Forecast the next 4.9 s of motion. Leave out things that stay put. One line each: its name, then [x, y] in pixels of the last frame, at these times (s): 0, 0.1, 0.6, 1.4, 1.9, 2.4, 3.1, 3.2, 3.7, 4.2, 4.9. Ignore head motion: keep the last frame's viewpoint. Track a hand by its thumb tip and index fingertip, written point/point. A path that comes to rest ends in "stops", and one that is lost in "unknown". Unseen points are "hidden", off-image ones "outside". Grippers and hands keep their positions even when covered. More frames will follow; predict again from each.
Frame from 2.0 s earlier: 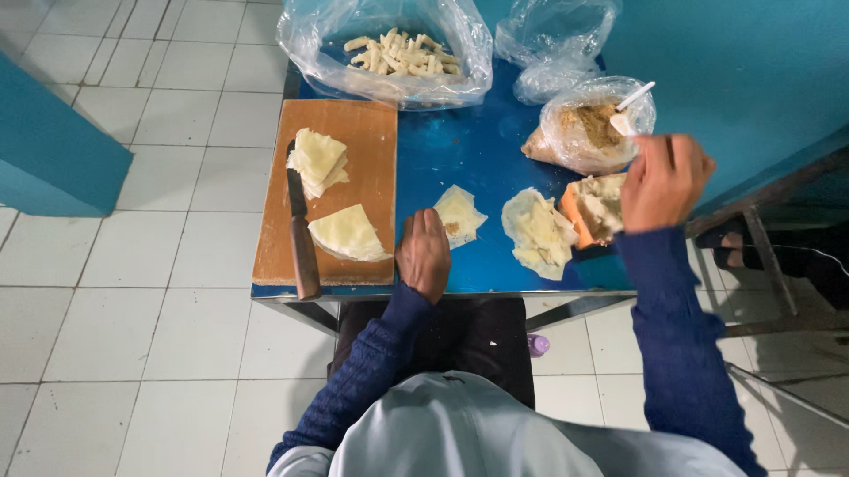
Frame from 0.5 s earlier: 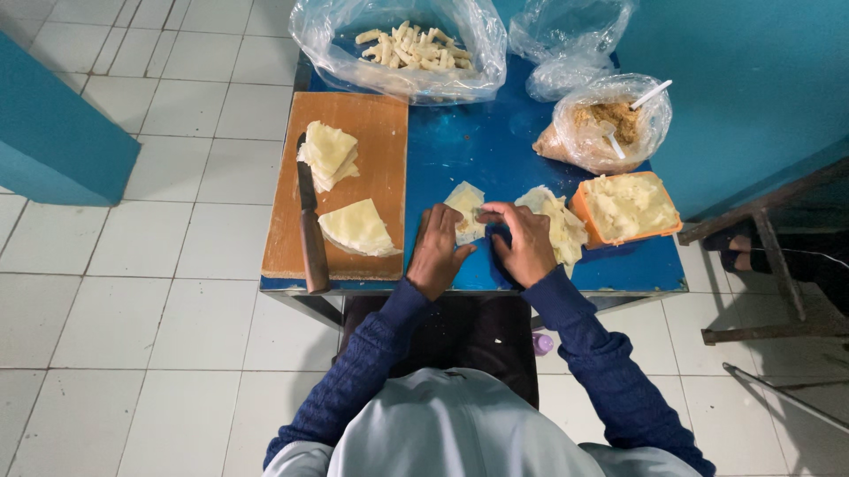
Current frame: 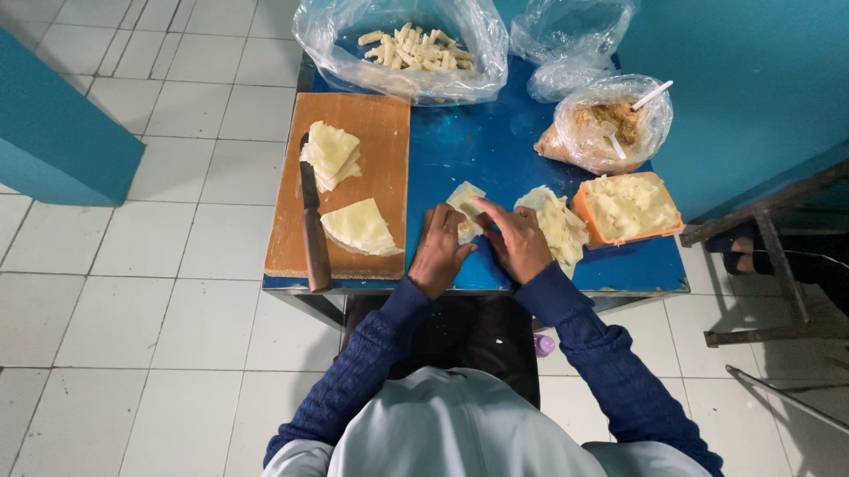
pale pastry wrapper: [466, 208] [465, 207] [468, 204] [466, 201] [466, 200] [464, 200] [463, 202] [463, 195] [484, 162] hidden hidden
pale pastry wrapper: hidden hidden hidden hidden hidden hidden [465, 215] [465, 215] [465, 215] [478, 209] [469, 251]
left hand: [474, 248]/[464, 214] [473, 249]/[465, 216] [456, 214]/[459, 211] [452, 218]/[455, 216] [449, 215]/[457, 200] [451, 214]/[453, 212] [438, 213]/[441, 200] [441, 214]/[442, 202] [449, 208]/[446, 203] [465, 196]/[467, 189] [450, 244]/[446, 214]
right hand: [486, 230]/[475, 197] [483, 226]/[472, 197] [479, 217]/[474, 211] [471, 226]/[472, 215] [468, 216]/[469, 212] [467, 220]/[471, 202] [484, 214]/[469, 195] [489, 204]/[468, 182] [484, 155]/[483, 125] [643, 117]/[636, 119] [625, 137]/[625, 136]

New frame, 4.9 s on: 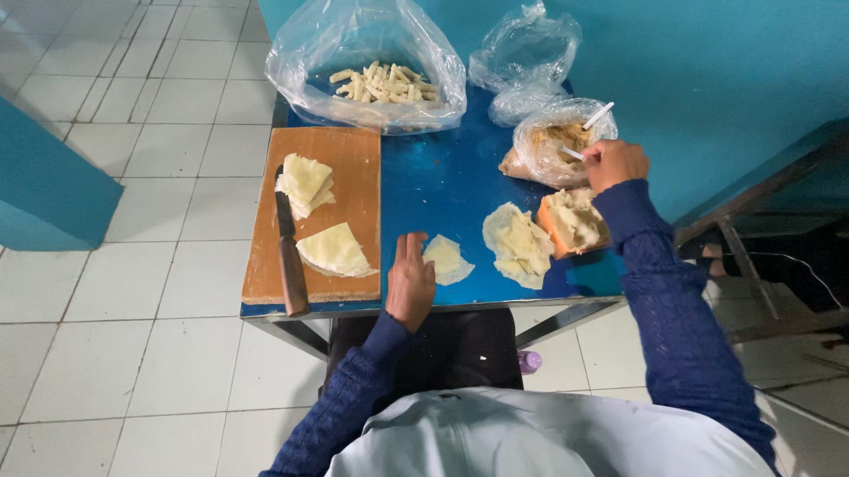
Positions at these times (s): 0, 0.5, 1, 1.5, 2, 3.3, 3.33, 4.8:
white plastic spoon: [574, 154] [592, 149] [599, 162] [603, 169] [511, 242] [591, 144] [588, 147] [580, 160]
left hand: [429, 265]/[423, 236] [433, 274]/[422, 245] [447, 276]/[440, 258] [503, 271]/[492, 258] [433, 274]/[430, 257] [421, 279]/[425, 263] [421, 279]/[425, 262] [453, 300]/[443, 266]
right hand: [587, 155]/[587, 154] [617, 162]/[615, 157] [623, 177]/[621, 170] [629, 189]/[627, 183] [547, 261]/[539, 251] [608, 165]/[609, 160] [602, 164]/[602, 156] [465, 273]/[456, 259]

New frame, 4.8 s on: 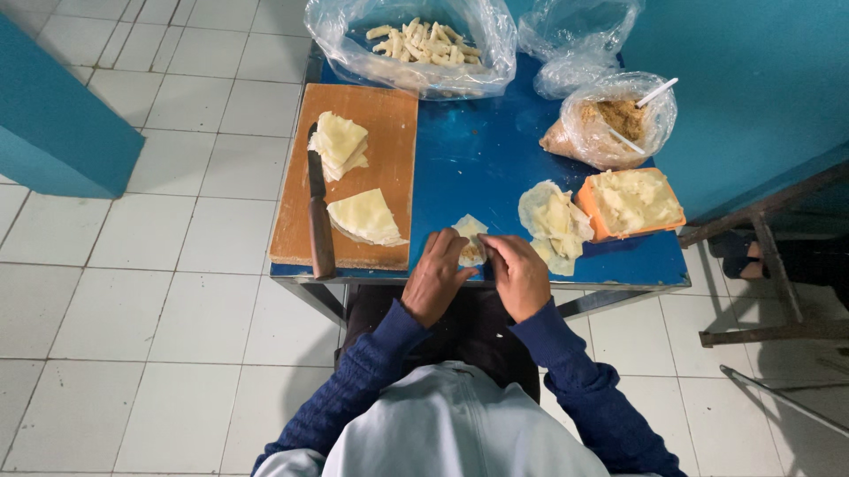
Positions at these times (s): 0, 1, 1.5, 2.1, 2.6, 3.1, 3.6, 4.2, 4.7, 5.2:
left hand: [475, 276]/[468, 241] [462, 240]/[462, 240] [467, 243]/[463, 239] [459, 247]/[456, 231] [460, 247]/[470, 234] [456, 258]/[462, 242] [452, 259]/[459, 246] [462, 238]/[458, 242] [455, 250]/[463, 233] [455, 257]/[457, 244]
right hand: [490, 250]/[482, 235] [480, 248]/[476, 239] [476, 241]/[476, 237] stops

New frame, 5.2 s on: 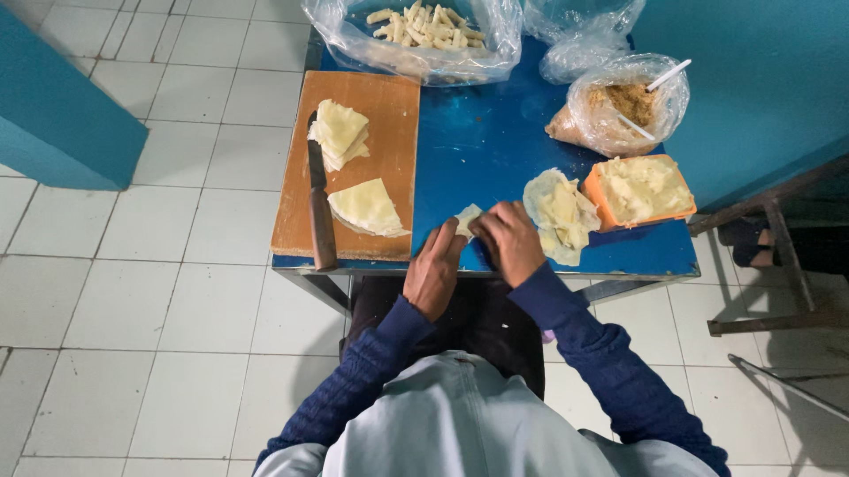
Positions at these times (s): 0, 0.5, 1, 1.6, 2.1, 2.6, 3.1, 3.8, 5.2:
pale pastry wrapper: [467, 221] [468, 224] [468, 224] [469, 211] [482, 188] hidden hidden hidden hidden
thin torn pastry wrapper: [545, 196] [545, 196] [545, 196] [545, 196] [545, 196] [545, 196] [550, 195] [573, 198] [558, 200]
left hand: [459, 247]/[461, 234] [452, 259]/[467, 241] [447, 271]/[468, 243] [453, 275]/[470, 244] [466, 272]/[475, 247] [479, 273]/[478, 244] [517, 244]/[523, 215] [576, 170]/[580, 165] [564, 190]/[566, 200]
right hand: [477, 227]/[476, 224] [483, 238]/[476, 229] [488, 241]/[478, 228] [498, 213]/[471, 183] [489, 191]/[484, 152] [570, 169]/[563, 167] [570, 218]/[566, 215] [599, 161]/[594, 166] [560, 163]/[575, 176]

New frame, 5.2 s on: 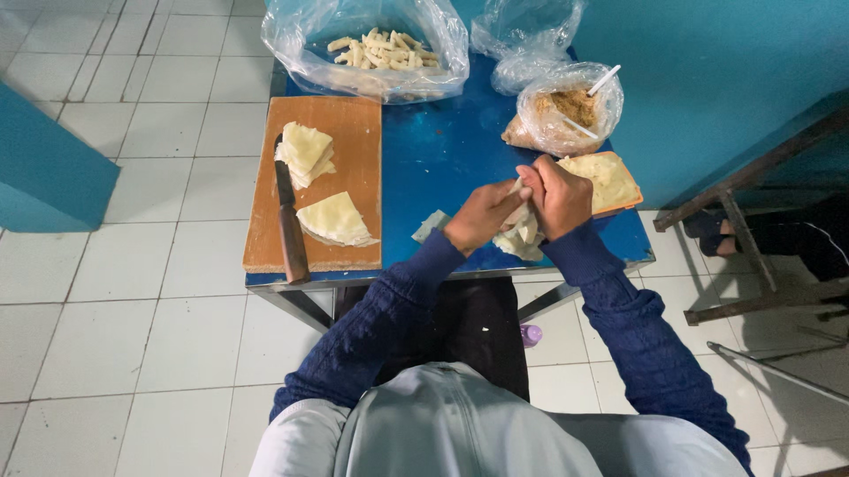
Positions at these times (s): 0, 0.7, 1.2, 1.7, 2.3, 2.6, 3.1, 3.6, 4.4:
thin torn pastry wrapper: [520, 201] [454, 160] [461, 179] [460, 187] [451, 180] [471, 204] [466, 207] [466, 207] [458, 206]
left hand: [528, 193]/[531, 203] [441, 126]/[467, 144] [451, 147]/[479, 141] [448, 151]/[484, 139] [475, 192]/[479, 176] [466, 195]/[452, 179] [447, 190]/[444, 183] [440, 201]/[431, 167] [448, 202]/[429, 167]
right hand: [520, 167]/[536, 179] [508, 182]/[525, 180] [506, 183]/[517, 159] [474, 184]/[482, 142] [474, 165]/[461, 156] [520, 191]/[498, 186] [612, 136]/[594, 127] [568, 226]/[571, 210] [486, 203]/[463, 182]

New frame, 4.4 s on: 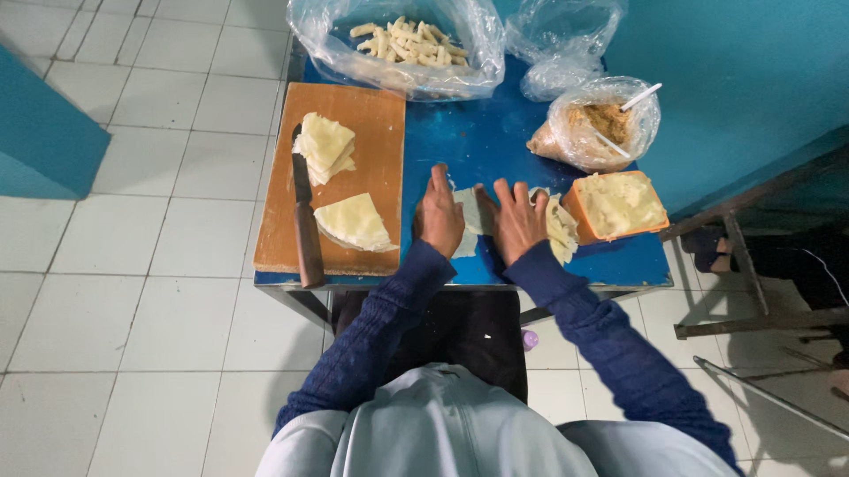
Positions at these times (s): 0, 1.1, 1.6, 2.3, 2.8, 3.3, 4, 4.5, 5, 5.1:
white plastic spoon: [610, 143] [623, 136] [613, 136] [628, 138] [527, 193] [488, 224] [621, 105] stops
left hand: [459, 203]/[443, 166] [449, 205]/[433, 164] [443, 205]/[434, 165] [440, 204]/[433, 163] [445, 202]/[434, 162] [446, 202]/[445, 163] [450, 201]/[456, 165] [466, 217]/[469, 189] [449, 220]/[462, 186] [451, 216]/[464, 184]
right hand: [498, 208]/[477, 184] [640, 134]/[634, 128] [629, 146]/[627, 143] [659, 156]/[653, 152] [564, 211]/[551, 201] [513, 243]/[507, 231] [588, 160]/[584, 149] [505, 217]/[501, 208] [482, 225]/[481, 191] [481, 223]/[480, 188]

